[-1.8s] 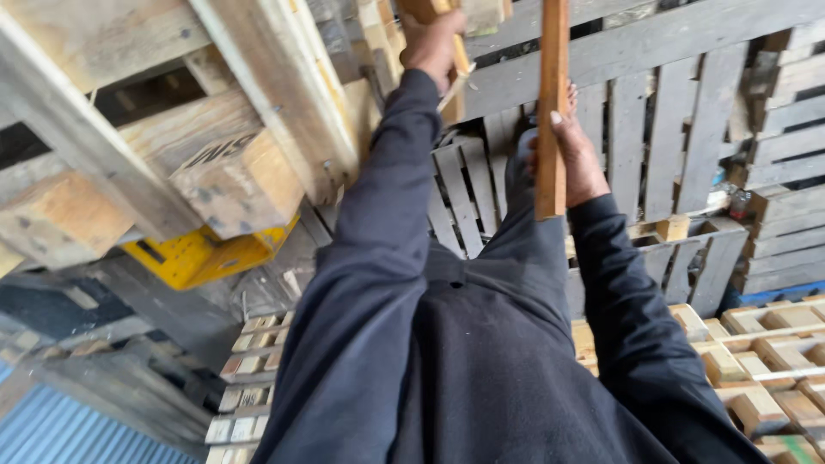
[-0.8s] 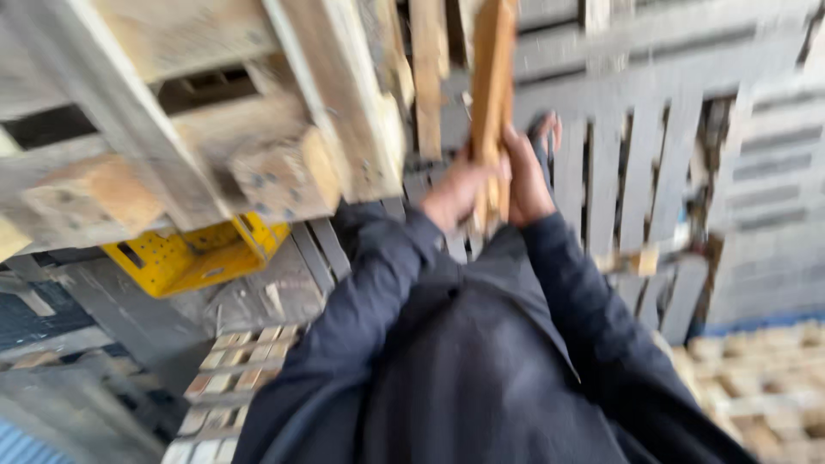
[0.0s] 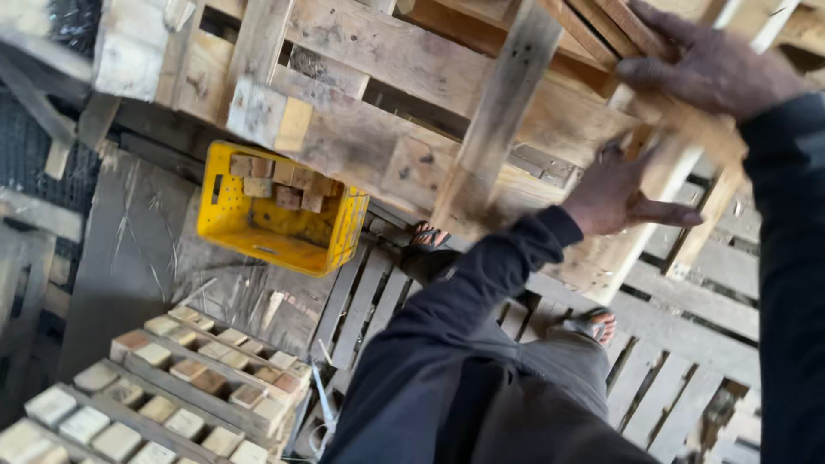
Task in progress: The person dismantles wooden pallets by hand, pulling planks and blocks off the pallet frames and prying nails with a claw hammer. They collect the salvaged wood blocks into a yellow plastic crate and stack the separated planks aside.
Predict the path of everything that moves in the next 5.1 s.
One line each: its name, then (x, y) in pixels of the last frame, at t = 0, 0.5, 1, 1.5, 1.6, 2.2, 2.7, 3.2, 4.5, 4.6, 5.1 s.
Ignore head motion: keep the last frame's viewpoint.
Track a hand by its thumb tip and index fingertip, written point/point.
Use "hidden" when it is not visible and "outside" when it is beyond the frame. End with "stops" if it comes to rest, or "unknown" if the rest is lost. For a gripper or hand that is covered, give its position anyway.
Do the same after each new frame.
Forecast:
reddish-brown wooden plank: (638, 39) (526, 27) (556, 66) (464, 177) (443, 213) (431, 218) (429, 226) (427, 225) (424, 201) stops
bundle of pale and brown planks: (586, 31) (582, 76) (420, 4) stops
left hand: (676, 228)/(655, 142) (511, 198)/(498, 170) (511, 187)/(489, 118) (393, 240)/(391, 134) (341, 240)/(357, 157) (326, 223)/(348, 139) (517, 308)/(565, 247) (507, 299)/(553, 249) (482, 272)/(500, 204) (446, 278)/(448, 220) (306, 232)/(301, 208)
right hand: (629, 79)/(647, 26) (634, 84)/(671, 60) (546, 127)/(594, 57) (535, 254)/(515, 170) (585, 287)/(553, 222) (540, 305)/(582, 304) (547, 288)/(571, 255) (517, 295)/(557, 252) (523, 323)/(576, 313) (495, 349)/(525, 335) (390, 268)/(393, 245)

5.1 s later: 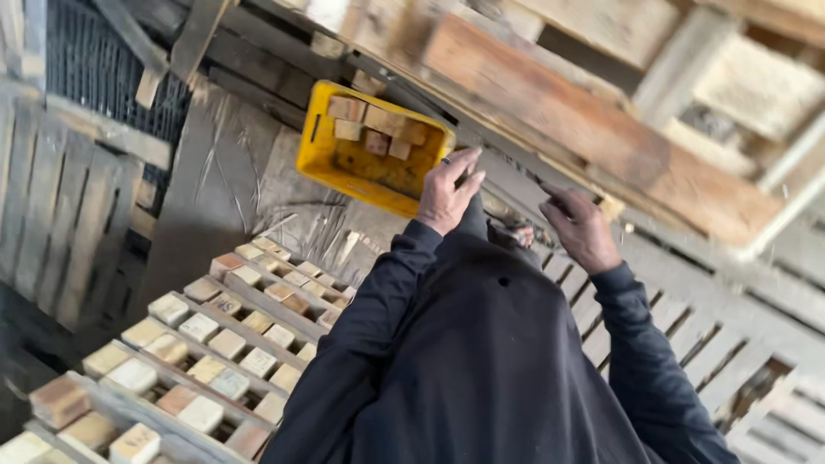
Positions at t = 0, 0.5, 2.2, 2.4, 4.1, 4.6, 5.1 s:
handful of nails: hidden hidden outside outside (551, 89) (555, 111) (532, 79)
left hand: (476, 172)/(474, 150) outside outside outside (559, 93)/(561, 85) (559, 112)/(562, 103) (536, 91)/(542, 67)
right hand: (547, 210)/(549, 190) outside unknown

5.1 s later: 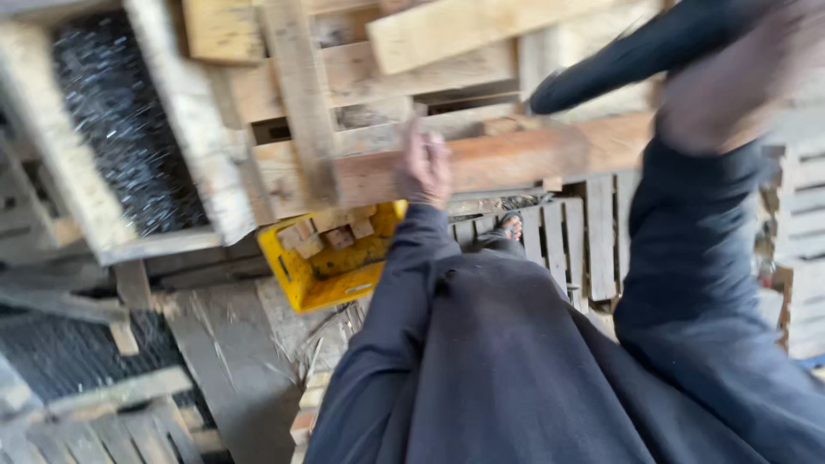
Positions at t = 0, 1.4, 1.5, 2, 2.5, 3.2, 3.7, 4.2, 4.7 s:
claw hammer: (670, 45) (631, 222) (642, 221) (611, 258) (608, 246) (629, 253) (556, 248) (566, 248) (646, 233)
handful of nails: (423, 133) hidden hidden hidden hidden hidden hidden hidden (579, 151)
left hand: (434, 140)/(423, 116) (564, 181)/(568, 118) (570, 181)/(582, 117) (581, 149)/(569, 120) (595, 146)/(584, 125) (589, 156)/(615, 132) (599, 166)/(604, 155) (598, 166)/(614, 148) (581, 134)/(594, 136)
right hand: outside (610, 237)/(599, 236) (613, 240)/(605, 238) (581, 256)/(572, 259) (572, 233)/(560, 235) (585, 251)/(579, 252) (546, 273)/(553, 248) (553, 275)/(560, 250) (606, 278)/(605, 257)

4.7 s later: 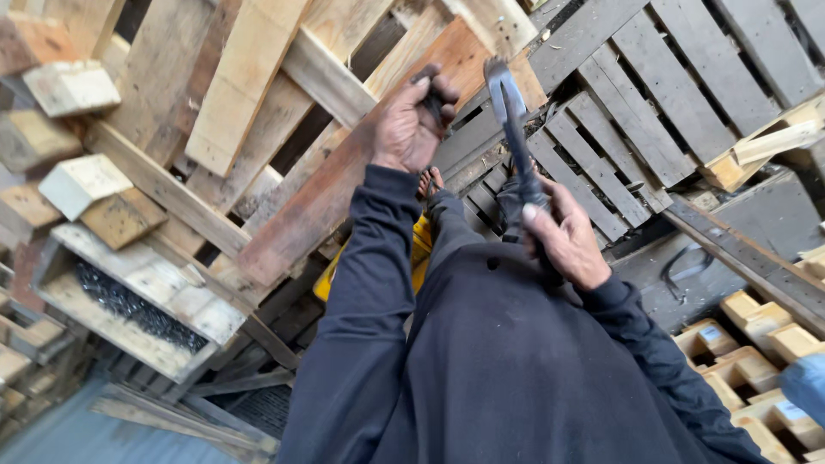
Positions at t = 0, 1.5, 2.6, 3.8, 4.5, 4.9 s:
claw hammer: (520, 152) (548, 118) (712, 23) (606, 84) (543, 104) (538, 89)
handful of nails: (432, 93) (474, 48) (409, 33) (408, 32) (435, 38) (448, 40)
left hand: (420, 76)/(435, 68) (490, 53)/(483, 45) (418, 27)/(416, 20) (415, 12)/(414, 17) (456, 27)/(448, 16) (465, 33)/(461, 21)
right hand: (530, 213)/(531, 183) (536, 180)/(541, 185) (647, 156)/(631, 168) (576, 158)/(572, 156) (550, 156)/(555, 169) (550, 137)/(555, 146)

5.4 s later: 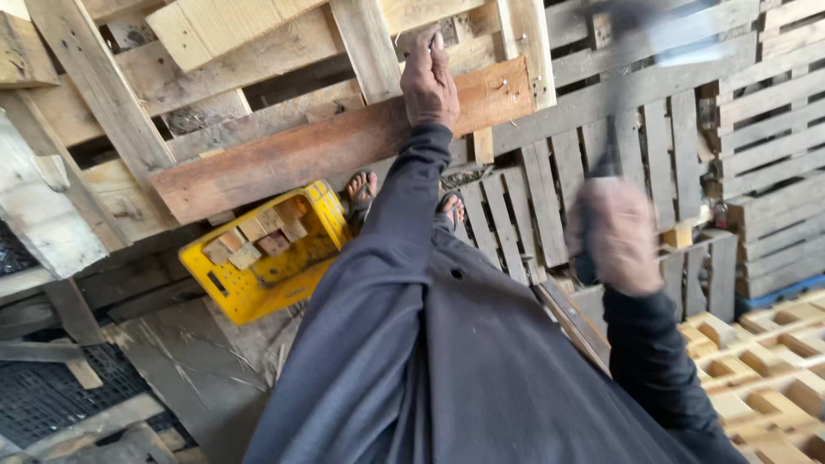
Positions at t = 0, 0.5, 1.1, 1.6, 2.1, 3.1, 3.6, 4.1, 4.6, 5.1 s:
reddish-brown wooden plank: (351, 139) (351, 139) (351, 139) (351, 139) (351, 139) (370, 137) (353, 146) (353, 148) (345, 146) (376, 143)
claw hammer: (614, 129) (648, 137) (529, 146) (437, 115) (386, 68) hidden hidden hidden hidden (391, 64)
left hand: (438, 42)/(436, 23) (444, 47)/(429, 31) (439, 31)/(428, 13) (286, 146)/(310, 149) (366, 183)/(318, 110) (351, 173)/(318, 117) (344, 168)/(321, 145) (349, 171)/(320, 152) (349, 178)/(308, 119) (345, 198)/(306, 131)
right hand: (610, 196)/(592, 208) (620, 201)/(605, 216) (535, 187)/(529, 200) (451, 164)/(464, 156) (417, 79)/(421, 82) (390, 156)/(368, 133) (403, 139)/(372, 142) (408, 113)/(376, 121) (389, 132)/(360, 130) (394, 178)/(407, 143)

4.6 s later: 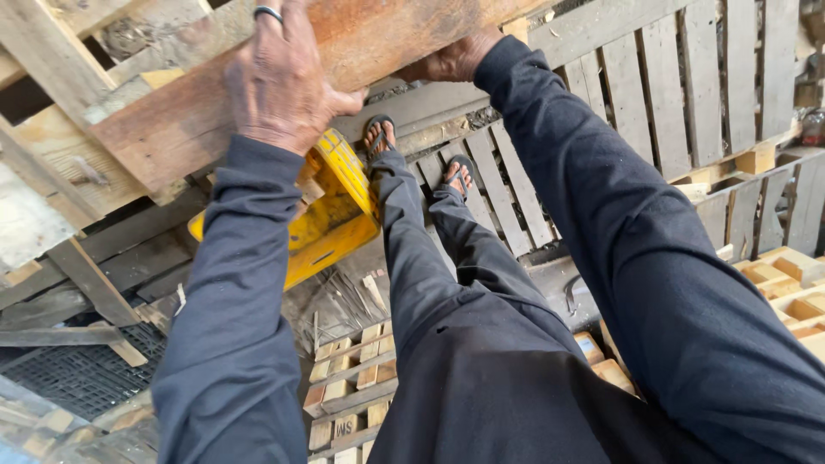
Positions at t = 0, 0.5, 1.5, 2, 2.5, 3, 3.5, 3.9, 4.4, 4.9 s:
reddish-brown wooden plank: (355, 45) (400, 32) (378, 20) stops
claw hammer: hidden outside outside outside (511, 26) (495, 83) (489, 101) (479, 102) (503, 79) (514, 68)
handful of nails: hidden hidden hidden hidden hidden (349, 78) (363, 11) (378, 20) outside outside
left hand: (364, 95)/outside (363, 123)/(295, 20) (221, 64)/(209, 49) (221, 15)/(240, 26) (200, 46)/(214, 34) (328, 46)/(338, 47) (392, 8)/outside (406, 17)/(401, 8) outside outside
right hand: (411, 28)/(371, 30) (423, 95)/(438, 43) (452, 130)/(437, 69) unknown

